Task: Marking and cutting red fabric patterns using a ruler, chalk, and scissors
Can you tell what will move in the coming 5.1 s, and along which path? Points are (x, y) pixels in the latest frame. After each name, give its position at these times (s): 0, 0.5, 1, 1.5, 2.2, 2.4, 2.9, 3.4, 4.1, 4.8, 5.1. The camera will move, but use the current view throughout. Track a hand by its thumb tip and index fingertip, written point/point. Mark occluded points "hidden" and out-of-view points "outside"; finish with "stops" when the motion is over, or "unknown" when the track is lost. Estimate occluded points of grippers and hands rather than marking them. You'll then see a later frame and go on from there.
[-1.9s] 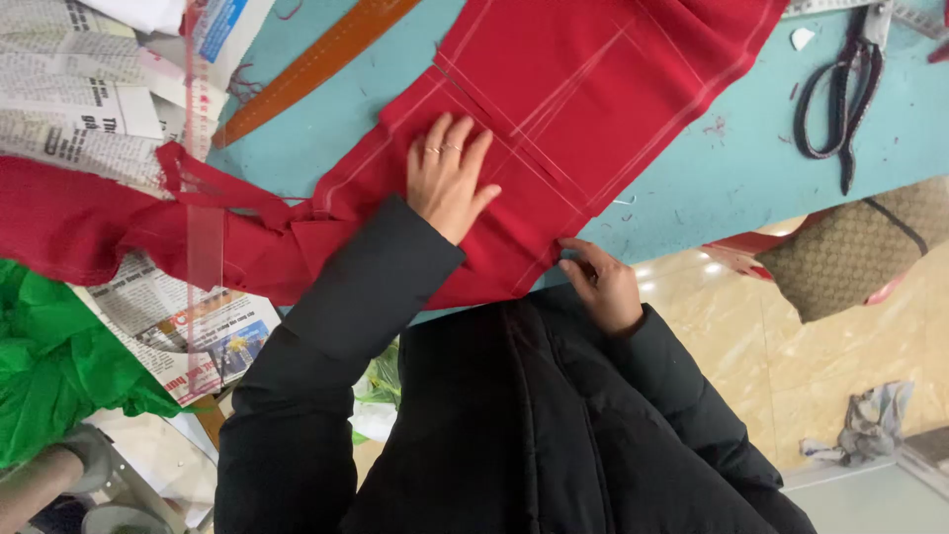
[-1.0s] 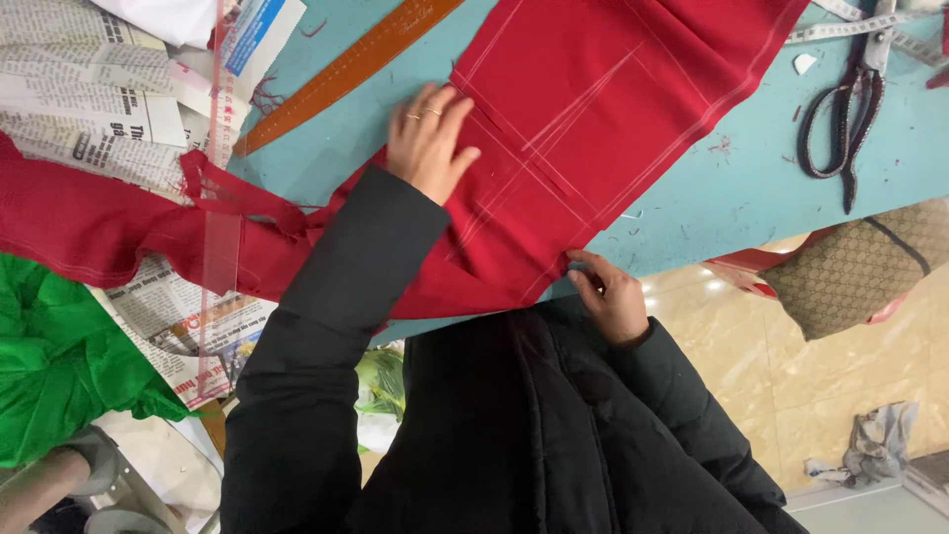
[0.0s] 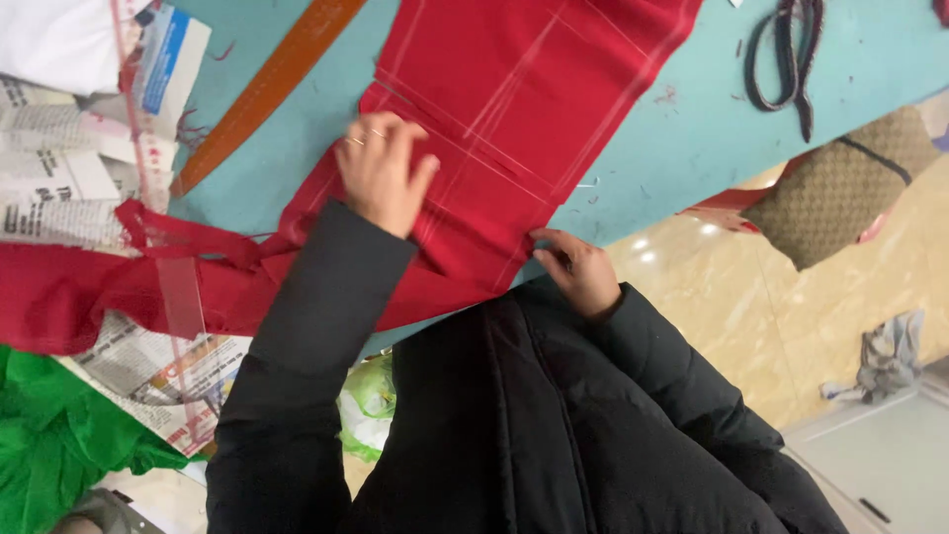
red fabric piece with long trailing strip: (308, 223) (353, 233) (356, 231) (356, 231) (356, 231) (356, 231) (356, 231) (356, 231) (342, 234) (330, 231) (329, 231)
left hand: (433, 160)/(421, 140) (519, 250)/(533, 213) (523, 252)/(538, 219) (527, 257)/(547, 205) (527, 258)/(551, 208) (525, 260)/(549, 211) (528, 257)/(552, 209) (527, 284)/(542, 230) (478, 212)/(474, 163) (459, 195)/(450, 147) (459, 196)/(455, 151)
right hand: (533, 253)/(530, 236) (533, 251)/(530, 230) (536, 253)/(534, 230) (541, 252)/(542, 223) (546, 253)/(554, 214) (545, 253)/(551, 217) (545, 253)/(553, 214) (548, 254)/(558, 215) (546, 253)/(545, 225) stops

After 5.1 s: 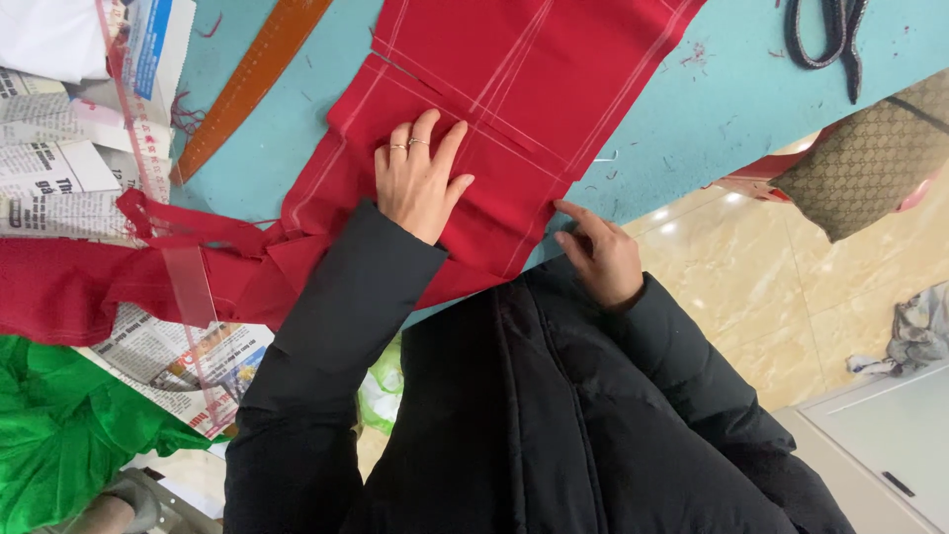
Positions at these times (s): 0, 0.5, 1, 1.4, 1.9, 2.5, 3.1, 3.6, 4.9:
red fabric piece with long trailing strip: (331, 218) (349, 213) (349, 213) (349, 213) (349, 213) (415, 236) (411, 234) stops
left hand: (466, 176)/(460, 128) (471, 189)/(467, 135) (512, 231)/(527, 181) (521, 279)/(539, 226) (513, 271)/(516, 217) (423, 147)/(404, 97) (414, 135)/(396, 80) (419, 144)/(411, 94) (428, 157)/(429, 100)
right hand: (558, 236)/(557, 205) (558, 238)/(559, 203) (556, 235)/(556, 203) (553, 234)/(552, 204) (559, 236)/(561, 201) (560, 238)/(560, 208) (563, 236)/(559, 206) (562, 235)/(560, 207) (564, 232)/(579, 186)

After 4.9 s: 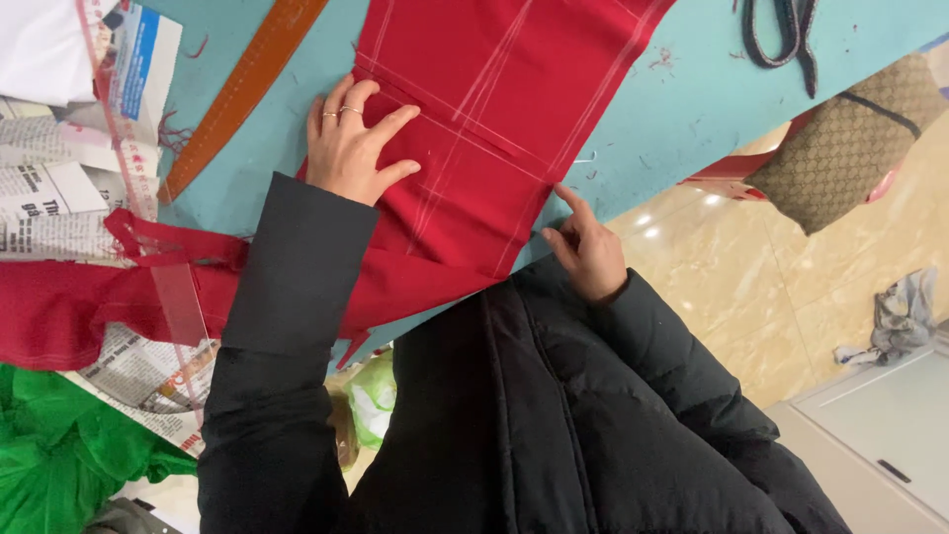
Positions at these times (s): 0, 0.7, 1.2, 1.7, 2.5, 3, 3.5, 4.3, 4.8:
red fabric piece with long trailing strip: (393, 237) (373, 216) (202, 208) (210, 227) stops
red chalk-marked bodice panel: (504, 62) (504, 62) (504, 62) outside (359, 43) (408, 68) (441, 74) (482, 84) (438, 75)
left hand: (412, 166)/(412, 111) (356, 170)/(316, 140) (112, 177)/(50, 181) (512, 113)/(531, 109) (377, 160)/(387, 164) (506, 171)/(526, 169) (607, 193)/(593, 169) (492, 25)/outside (619, 162)/(614, 104)
right hand: (548, 233)/(560, 188) (553, 225)/(573, 181) (656, 89)/(686, 44) outside outside outside (610, 109)/(619, 61) (661, 162)/(664, 141) (652, 155)/(657, 137)

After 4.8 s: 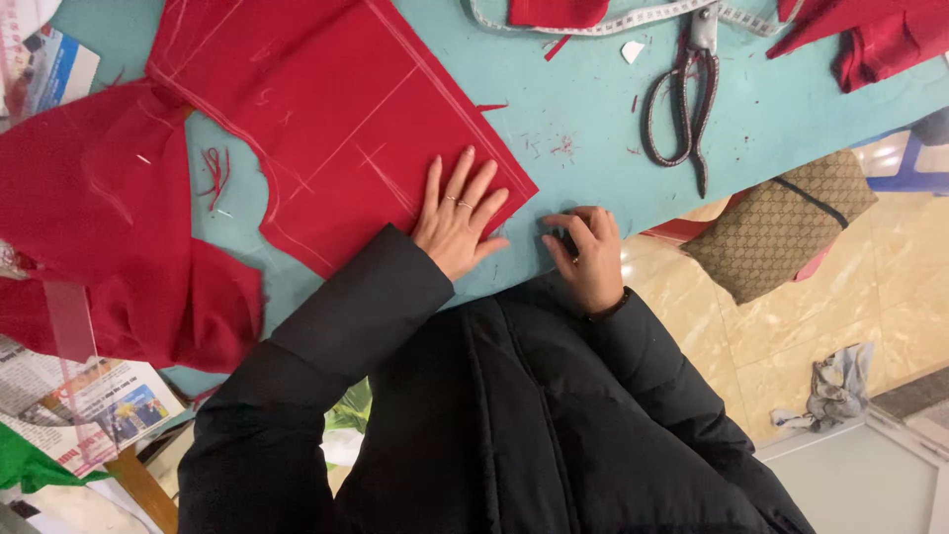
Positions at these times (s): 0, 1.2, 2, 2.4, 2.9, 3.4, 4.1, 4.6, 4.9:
clear straight ruler: (70, 319) hidden hidden hidden (169, 261) (450, 162) (471, 180) (491, 196) (493, 196)
white tailor's chalk: (632, 52) (647, 148) (549, 235) (509, 218) (451, 330) (568, 301) (581, 297) (597, 267) (583, 258)
left hand: (511, 238)/(507, 186) (29, 267)/(24, 281) outside unknown
right hand: (544, 235)/(547, 220) (648, 146)/(657, 161) (548, 236)/(557, 245) (504, 222)/(515, 226) (440, 334)/(454, 324) (562, 304)/(566, 306) (581, 295)/(586, 302) (599, 269)/(602, 272) (585, 258)/(590, 256)

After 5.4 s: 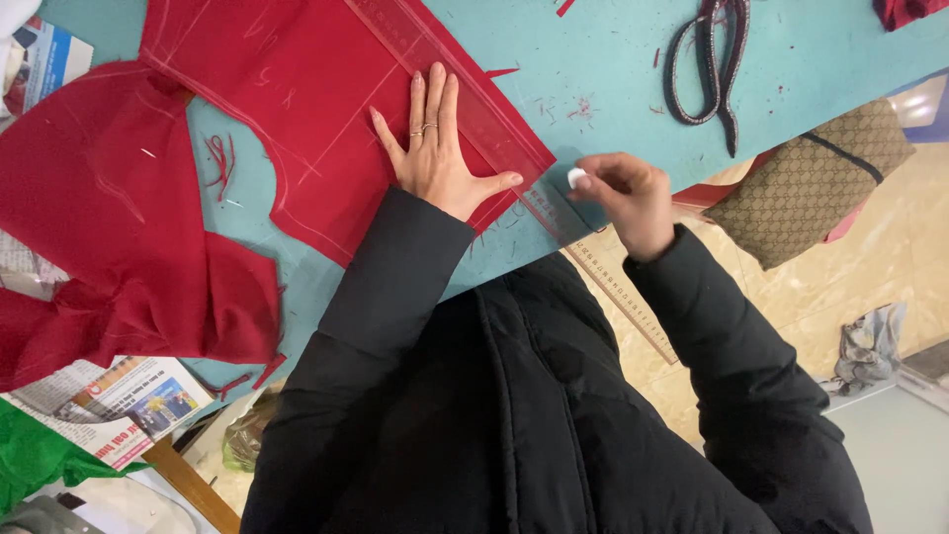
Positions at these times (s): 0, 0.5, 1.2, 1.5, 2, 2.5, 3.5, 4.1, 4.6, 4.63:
clear straight ruler: (507, 163) (499, 158) (505, 161) (513, 164) (513, 170) (510, 163) (480, 131) outside (635, 75) (635, 75)
white tailor's chalk: (575, 178) (484, 85) (561, 165) (590, 195) (564, 187) (544, 170) (581, 288) (581, 41) stops
large black-handled scissors: (712, 59) (712, 59) (712, 59) (712, 59) (712, 59) (712, 59) (712, 59) (712, 59) (709, 3) (710, 2)
left hand: (525, 180)/(451, 77) (519, 181)/(447, 78) (520, 180)/(448, 75) (524, 179)/(451, 74) (525, 180)/(452, 73) (520, 181)/(450, 74) (523, 179)/(447, 82) (474, 171)/(440, 125) (413, 116)/(371, 97) (417, 118)/(375, 97)
right hand: (578, 178)/(582, 172) (485, 81)/(486, 82) (518, 116)/(524, 131) (593, 197)/(588, 195) (566, 187)/(574, 194) (553, 171)/(554, 178) (587, 276)/(589, 284) (597, 37)/(604, 23) (715, 100)/(741, 47) (717, 99)/(740, 48)

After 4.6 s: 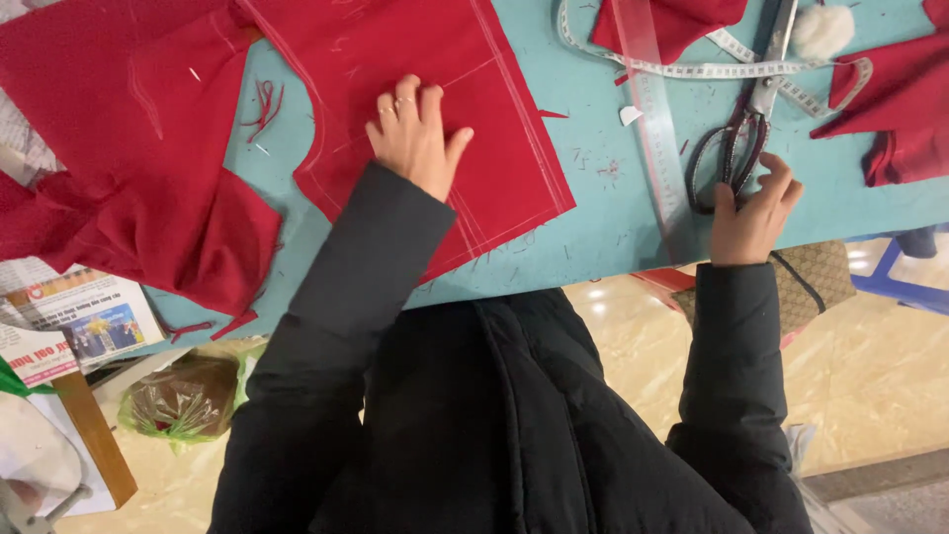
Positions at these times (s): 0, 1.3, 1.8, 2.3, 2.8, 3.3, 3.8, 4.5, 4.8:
large black-handled scissors: (753, 119) (721, 302) (649, 329) (633, 323) (607, 286) (598, 275) (597, 276) (577, 249) (576, 241)
left hand: (468, 131)/(438, 99) (538, 226)/(533, 212) (539, 212)/(534, 219) (533, 215)/(533, 216) (527, 215)/(533, 220) (528, 214)/(533, 219) (529, 213)/(532, 219) (521, 211)/(532, 218) (517, 209)/(531, 218)
right hand: (726, 199)/(757, 163) (681, 339)/(671, 318) (651, 362)/(612, 316) (659, 360)/(611, 314) (628, 327)/(601, 282) (620, 311)/(600, 271) (616, 307)/(593, 279) (612, 284)/(586, 271) (605, 276)/(588, 271)

